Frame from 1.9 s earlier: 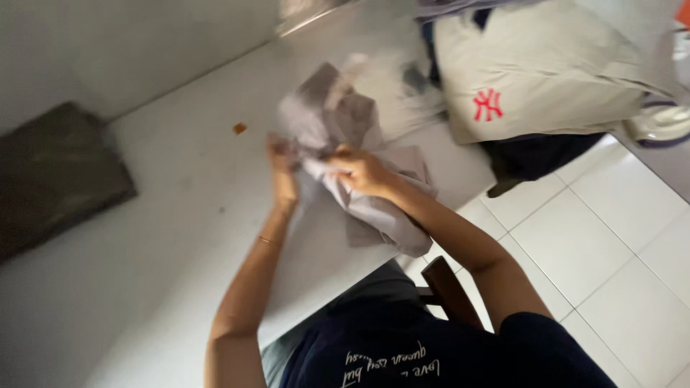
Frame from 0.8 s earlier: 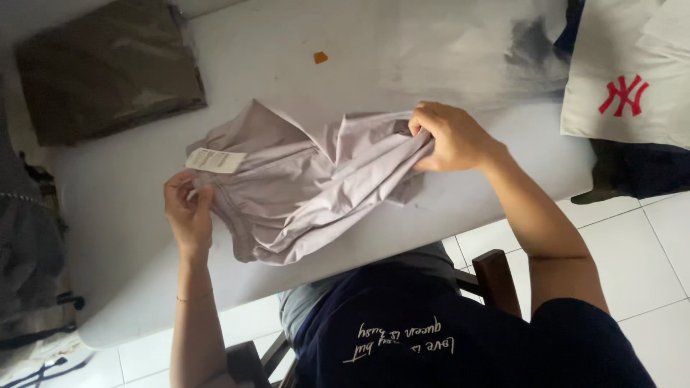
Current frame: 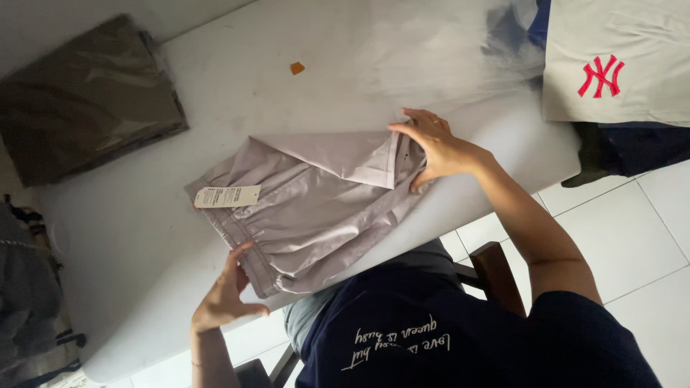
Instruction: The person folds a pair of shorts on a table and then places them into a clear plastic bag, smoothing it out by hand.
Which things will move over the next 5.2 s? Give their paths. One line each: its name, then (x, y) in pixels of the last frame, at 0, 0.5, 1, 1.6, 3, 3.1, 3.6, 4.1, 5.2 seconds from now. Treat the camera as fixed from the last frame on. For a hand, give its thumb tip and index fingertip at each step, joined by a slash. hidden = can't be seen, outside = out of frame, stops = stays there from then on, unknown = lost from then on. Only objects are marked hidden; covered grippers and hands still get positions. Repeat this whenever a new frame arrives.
pale mauve shorts: (313, 207) (311, 209) (325, 177) (303, 168) (290, 172) (292, 171) (304, 170) (304, 168) (315, 172)
left hand: (273, 311)/(256, 245) (233, 259)/(235, 250) (238, 202)/(207, 201) (227, 205)/(216, 200) (220, 213)/(201, 197) (221, 210)/(195, 196) (233, 217)/(203, 193) (242, 257)/(221, 261) (227, 182)/(232, 155)
right hand: (414, 194)/(392, 131) (424, 164)/(418, 148) (384, 137)/(397, 97) (258, 228)/(236, 194) (370, 133)/(365, 116) (366, 121)/(363, 112) (415, 144)/(425, 123) (420, 174)/(431, 158) (363, 92)/(383, 66)

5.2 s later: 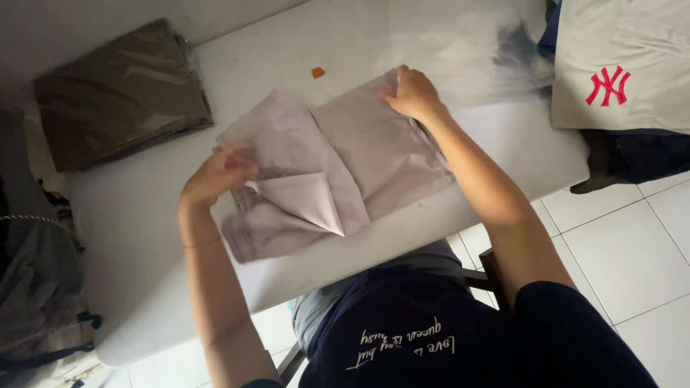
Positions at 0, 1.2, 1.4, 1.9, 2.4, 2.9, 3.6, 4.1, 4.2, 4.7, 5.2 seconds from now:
pale mauve shorts: (329, 170) (322, 164) (321, 162) (330, 159) (332, 154) (330, 156) (328, 156) (327, 158) (326, 156) (329, 160) (331, 164)
left hand: (246, 173)/(252, 148) (226, 139)/(215, 135) (227, 139)/(215, 135) (265, 150)/(253, 138) (320, 187)/(330, 174) (310, 175)/(319, 164) (259, 246)/(266, 245) (275, 248)/(274, 249) (278, 248)/(280, 253) (282, 256)/(286, 253) (369, 253)/(375, 221)
right hand: (378, 95)/(398, 72) (359, 97)/(374, 71) (336, 131)/(339, 111) (382, 121)/(380, 100) (382, 213)/(389, 212) (341, 242)/(343, 240) (392, 170)/(391, 135) (395, 186)/(395, 143) (394, 206)/(382, 163) (406, 214)/(415, 208) (388, 162)/(392, 131)

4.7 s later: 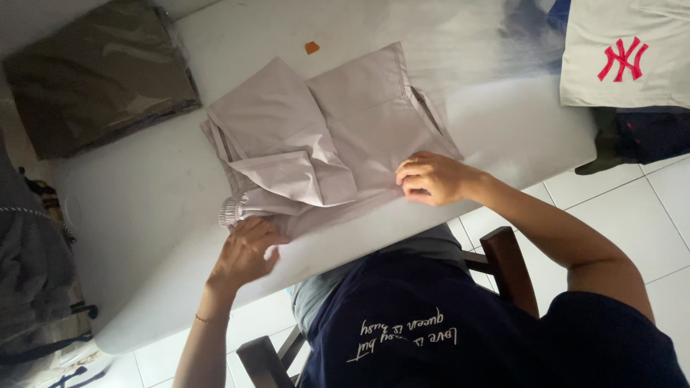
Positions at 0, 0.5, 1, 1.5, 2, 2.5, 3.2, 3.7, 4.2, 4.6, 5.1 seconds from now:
pale mauve shorts: (323, 143) (326, 148) (329, 152) (326, 148) (322, 153) (334, 143) (335, 144) (334, 148) (325, 153) (332, 156) (332, 154)
left hand: (277, 244)/(282, 241) (366, 240)/(372, 207) (418, 222)/(420, 181) (274, 172)/(279, 161) (264, 211)/(265, 198) (260, 211)/(261, 207) (300, 147)/(298, 125) (245, 111)/(246, 103) (230, 112)/(223, 127) (237, 144)/(234, 129) (229, 113)/(228, 119)
right hand: (405, 199)/(414, 193) (386, 144)/(390, 111) (355, 85)/(367, 51) (273, 176)/(270, 150) (362, 115)/(367, 104) (441, 135)/(449, 114) (305, 148)/(290, 122) (377, 62)/(376, 40) (377, 62)/(374, 49) (378, 63)/(382, 53) (388, 49)/(392, 39)

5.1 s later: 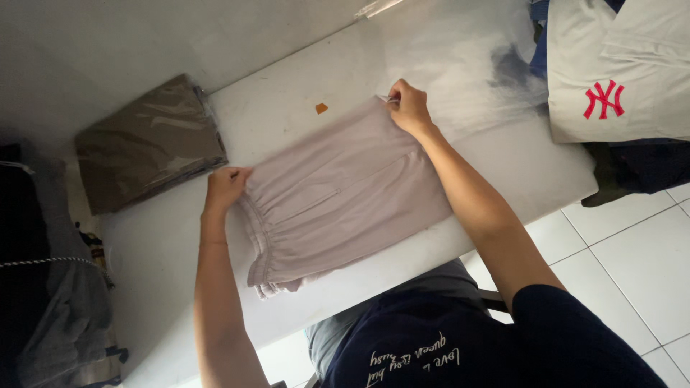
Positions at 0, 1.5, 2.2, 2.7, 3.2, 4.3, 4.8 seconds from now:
left hand: (251, 169)/(250, 174) (317, 178)/(301, 157) (393, 159)/(386, 132) (405, 174)/(386, 133) (407, 175)/(385, 133) (321, 250)/(294, 222) (302, 228)/(274, 205)
right hand: (389, 105)/(391, 97) (348, 149)/(351, 128) (453, 216)/(458, 218) (464, 216)/(471, 215) (463, 218)/(472, 214) (365, 188)/(358, 157) (389, 212)/(379, 177)

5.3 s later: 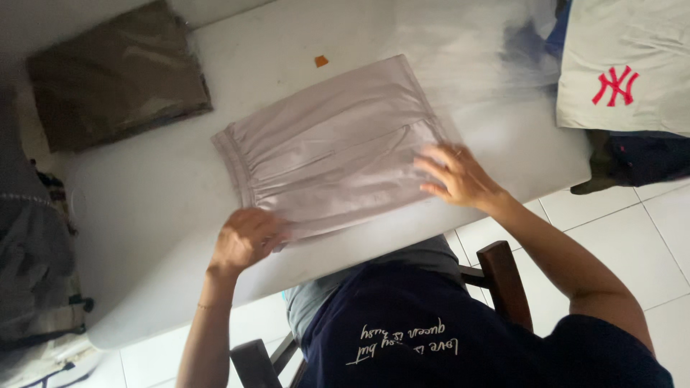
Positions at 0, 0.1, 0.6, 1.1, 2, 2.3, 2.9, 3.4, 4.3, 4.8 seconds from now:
pale mauve shorts: (336, 154) (335, 154) (340, 154) (340, 151) (337, 172) (323, 117) (326, 145) (327, 146) (322, 140) (320, 137)
left hand: (292, 236)/(284, 225) (284, 245)/(277, 245) (301, 104)/(299, 102) (315, 97)/(307, 93) (265, 173)/(261, 153) (207, 127)/(209, 114) (269, 221)/(259, 208) (268, 152)/(234, 127) (317, 142)/(304, 118) (289, 150)/(270, 125)
right hand: (419, 186)/(414, 161) (421, 199)/(418, 188) (357, 221)/(361, 221) (358, 225)/(356, 222) (405, 161)/(400, 134) (428, 68)/(425, 66) (410, 168)/(411, 161) (372, 126)/(390, 111) (321, 139)/(318, 110) (363, 129)/(365, 105)

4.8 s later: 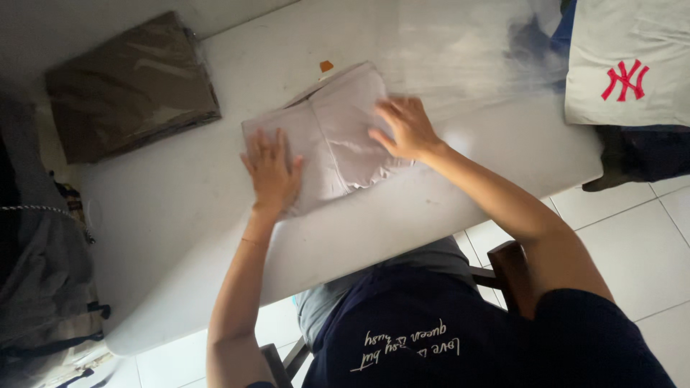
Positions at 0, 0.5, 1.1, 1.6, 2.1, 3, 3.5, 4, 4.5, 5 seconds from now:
left hand: (299, 156)/(280, 132) (356, 182)/(345, 141) (358, 181)/(345, 140) (359, 182)/(341, 136) (275, 147)/(242, 141) (277, 197)/(287, 185) (303, 206)/(298, 184) (338, 198)/(339, 175) (329, 160)/(335, 149) (338, 172)/(342, 161)
right hand: (372, 133)/(373, 110) (420, 159)/(420, 161) (371, 171)/(372, 134) (339, 128)/(337, 100) (355, 106)/(380, 74) (394, 135)/(396, 140) (395, 193)/(379, 165) (380, 217)/(373, 205) (397, 187)/(394, 182) (388, 177)/(377, 166)

